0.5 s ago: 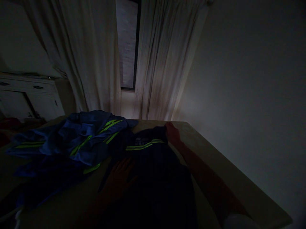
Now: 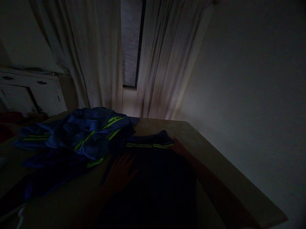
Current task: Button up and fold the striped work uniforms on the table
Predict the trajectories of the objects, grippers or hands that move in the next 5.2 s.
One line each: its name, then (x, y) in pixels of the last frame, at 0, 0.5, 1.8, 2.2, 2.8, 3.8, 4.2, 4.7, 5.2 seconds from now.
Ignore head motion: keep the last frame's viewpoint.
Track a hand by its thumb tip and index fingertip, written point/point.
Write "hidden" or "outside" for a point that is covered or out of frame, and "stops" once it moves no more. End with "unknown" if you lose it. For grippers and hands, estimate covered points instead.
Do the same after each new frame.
navy work shirt with neon stripes: (152, 173) (152, 174) (152, 174) (155, 177) (150, 170) (150, 163) (150, 167) (150, 167) (151, 169)
left hand: (136, 170)/(135, 157) (136, 170)/(135, 157) (137, 170)/(135, 157) (135, 170)/(134, 159) (112, 135)/(112, 131) (147, 162)/(146, 151) (149, 150)/(148, 152) (150, 149)/(151, 151) (151, 149)/(152, 151)
right hand: (168, 147)/(170, 142) (182, 154)/(180, 154) (172, 198)/(163, 186) (245, 215)/(243, 211) (168, 168)/(166, 157) (162, 153)/(162, 145) (153, 155)/(153, 154) stops

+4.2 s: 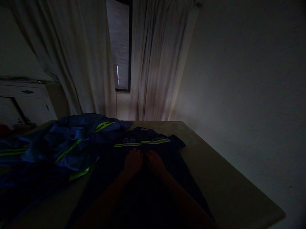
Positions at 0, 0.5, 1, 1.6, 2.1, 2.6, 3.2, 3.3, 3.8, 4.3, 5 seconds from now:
left hand: (140, 153)/(140, 156) (142, 153)/(143, 154) (143, 153)/(144, 154) (141, 157)/(145, 151) (143, 151)/(144, 155) (145, 154)/(143, 161) (147, 171)/(146, 174) (149, 168)/(148, 175) (149, 175)/(149, 181) (152, 178)/(149, 184) (147, 187)/(151, 173)
right hand: (145, 159)/(145, 157) (145, 157)/(143, 159) (146, 158)/(143, 160) (146, 151)/(148, 150) (147, 170)/(146, 168) (147, 165)/(147, 165) (152, 199)/(151, 196) (153, 198)/(150, 197) (150, 191)/(146, 192) (152, 190)/(150, 189) (152, 187)/(156, 183)

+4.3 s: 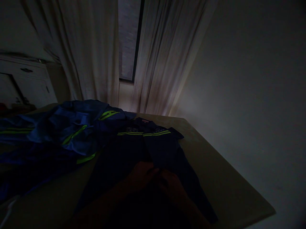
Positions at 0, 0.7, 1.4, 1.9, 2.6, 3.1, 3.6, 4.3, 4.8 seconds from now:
navy work shirt with neon stripes: (147, 165) (148, 166) (147, 170) (147, 172) (144, 167) (146, 165) stops
left hand: (157, 169)/(154, 175) (151, 177)/(155, 165) (163, 226)/(171, 199) (154, 227)/(162, 223) unknown
right hand: (156, 180)/(155, 179) (157, 178)/(160, 174) (167, 169)/(162, 171) (153, 189)/(158, 189) (162, 145)/(164, 139) (173, 138)/(176, 134) (196, 143)/(195, 142) (174, 137)/(173, 135) (165, 128)/(166, 126)

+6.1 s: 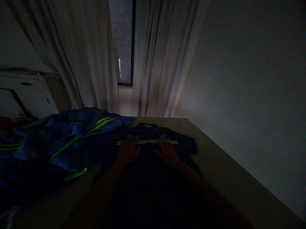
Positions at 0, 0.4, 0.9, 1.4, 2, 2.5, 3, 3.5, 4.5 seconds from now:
navy work shirt with neon stripes: (148, 169) (148, 173) (148, 176) (148, 175) (150, 171) (150, 175) stops
left hand: (140, 147)/(137, 139) (138, 145)/(136, 138) (132, 164)/(131, 152) (132, 163)/(131, 152) (150, 159)/(151, 159) (150, 159)/(151, 160) (149, 160)/(153, 154) (148, 161)/(150, 161) (149, 161)/(149, 161)
right hand: (155, 150)/(157, 140) (149, 161)/(152, 147) (149, 162)/(152, 148) (151, 164)/(153, 159) (156, 160)/(154, 159) (155, 159)/(154, 158) (154, 158)/(152, 157) (153, 157)/(152, 161) (153, 160)/(152, 159)

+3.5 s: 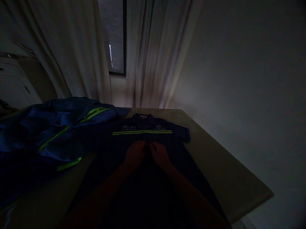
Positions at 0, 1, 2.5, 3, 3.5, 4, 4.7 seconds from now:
left hand: (144, 148)/(146, 149) (145, 148)/(145, 149) (147, 148)/(147, 147) (147, 148)/(148, 147) (148, 149)/(148, 141) (136, 137)/(140, 136) (147, 159)/(148, 160)
right hand: (149, 145)/(148, 149) (149, 147)/(148, 147) (150, 145)/(149, 146) (151, 145)/(150, 145) (151, 142)/(149, 143) (143, 160)/(145, 155) (152, 158)/(150, 159)

